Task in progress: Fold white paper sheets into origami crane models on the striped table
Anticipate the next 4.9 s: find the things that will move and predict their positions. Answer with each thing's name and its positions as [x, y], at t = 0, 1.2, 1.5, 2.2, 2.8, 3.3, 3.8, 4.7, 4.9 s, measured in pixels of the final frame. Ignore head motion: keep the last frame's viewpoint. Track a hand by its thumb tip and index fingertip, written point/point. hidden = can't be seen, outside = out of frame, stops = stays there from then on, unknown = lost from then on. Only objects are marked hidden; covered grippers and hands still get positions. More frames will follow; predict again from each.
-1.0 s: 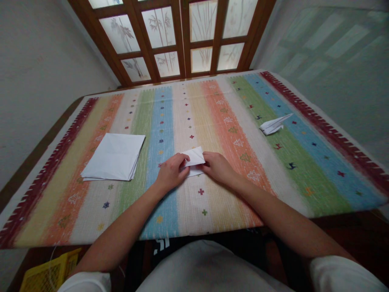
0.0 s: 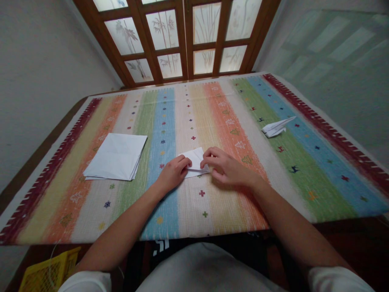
partly folded white origami paper: [195, 161] [194, 162] [193, 162] [189, 170] [188, 172] [191, 170] [195, 168] [195, 162] [195, 161]
left hand: [184, 168]/[190, 169] [192, 173]/[190, 167] [191, 171]/[189, 167] [187, 163]/[188, 162] [184, 161]/[184, 158] [185, 162]/[190, 160] [191, 168]/[195, 160] [197, 175]/[194, 170] [196, 174]/[192, 172]
right hand: [212, 171]/[201, 170] [204, 162]/[201, 160] [198, 160]/[200, 162] [199, 172]/[190, 166] [201, 171]/[188, 164] [207, 167]/[190, 163] [206, 164]/[194, 160] [204, 166]/[200, 165] [204, 164]/[202, 164]

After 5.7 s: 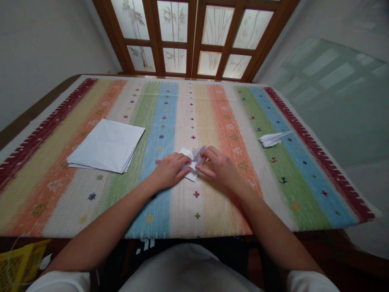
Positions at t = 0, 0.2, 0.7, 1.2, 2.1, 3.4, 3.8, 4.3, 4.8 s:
partly folded white origami paper: [193, 163] [193, 164] [192, 163] [189, 163] [189, 163] [189, 163] [192, 163] [198, 159] [191, 155]
left hand: [190, 170]/[190, 167] [188, 168]/[188, 170] [188, 168]/[189, 167] [181, 169]/[187, 168] [179, 167]/[188, 164] [178, 168]/[185, 163] [179, 166]/[185, 165] [183, 164]/[189, 162] [187, 159]/[182, 151]
right hand: [197, 165]/[199, 161] [198, 164]/[201, 161] [195, 165]/[205, 137] [197, 169]/[191, 162] [193, 168]/[188, 159] [198, 168]/[191, 158] [201, 170]/[194, 156] [202, 161]/[202, 144] [199, 166]/[196, 151]

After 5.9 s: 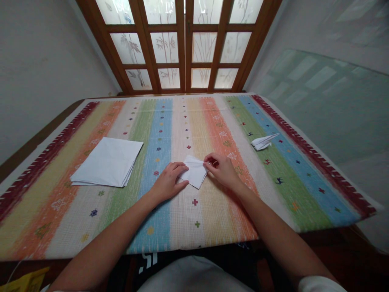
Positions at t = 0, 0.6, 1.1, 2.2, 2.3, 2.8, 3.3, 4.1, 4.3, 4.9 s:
partly folded white origami paper: [194, 172] [194, 171] [193, 170] [191, 169] [191, 169] [192, 168] [191, 168] [194, 169] [193, 171] [185, 176]
left hand: [187, 181]/[189, 171] [189, 184]/[189, 163] [190, 183]/[190, 163] [193, 184]/[190, 162] [194, 183]/[191, 162] [193, 177]/[190, 162] [190, 177]/[192, 163] [184, 176]/[191, 165] [179, 173]/[185, 167] [178, 170]/[176, 172]
right hand: [205, 164]/[205, 165] [198, 168]/[198, 163] [192, 186]/[189, 178] [193, 181]/[199, 186] [193, 180]/[199, 185] [193, 180]/[190, 180] [193, 177]/[188, 174] [200, 172]/[202, 171] [204, 167]/[198, 167] [199, 178]/[188, 177]

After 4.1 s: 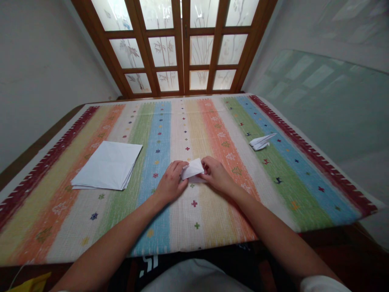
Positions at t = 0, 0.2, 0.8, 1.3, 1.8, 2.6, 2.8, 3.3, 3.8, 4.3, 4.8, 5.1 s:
partly folded white origami paper: [193, 170] [192, 173] [184, 178] [192, 173] [195, 170] [196, 170] [196, 170] [195, 172] [191, 171] stops
left hand: [183, 178]/[189, 167] [178, 175]/[184, 169] [177, 172]/[175, 174] [188, 178]/[193, 175] [191, 185]/[193, 185] [189, 177]/[191, 178] [188, 178]/[191, 176] [185, 179]/[193, 175] [186, 181]/[194, 180] [184, 176]/[188, 175] [183, 180]/[191, 178] [181, 180]/[190, 177]
right hand: [199, 174]/[201, 172] [202, 168]/[197, 168] [198, 179]/[187, 179] [198, 179]/[190, 176] [199, 176]/[198, 171] [196, 172]/[198, 165] [201, 169]/[198, 161] [201, 173]/[193, 152] [199, 177]/[187, 164] [197, 181]/[192, 181] [198, 178]/[193, 174] [199, 178]/[194, 174]

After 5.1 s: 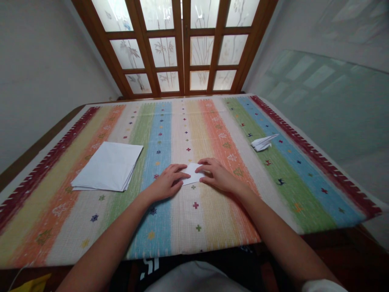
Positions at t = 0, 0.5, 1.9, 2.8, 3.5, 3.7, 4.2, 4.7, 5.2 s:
left hand: [182, 181]/[192, 178] [184, 181]/[193, 173] [188, 175]/[186, 178] [188, 175]/[182, 169] [185, 180]/[186, 176] [185, 182]/[187, 179] [185, 183]/[186, 181] [186, 178]/[187, 178] [185, 178]/[186, 176]
right hand: [200, 179]/[195, 174] [201, 181]/[198, 169] [198, 170]/[199, 159] [196, 170]/[201, 167] [194, 187]/[190, 182] [195, 184]/[190, 181] [197, 184]/[196, 183] [197, 179]/[197, 183] [200, 180]/[199, 183]

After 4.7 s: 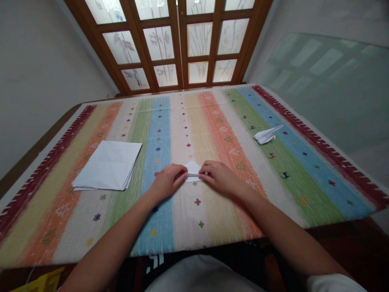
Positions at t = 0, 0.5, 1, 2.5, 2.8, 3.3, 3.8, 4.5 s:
right hand: [198, 176]/[198, 180] [201, 176]/[200, 179] [202, 175]/[200, 178] [204, 176]/[205, 174] [205, 177]/[203, 172] stops

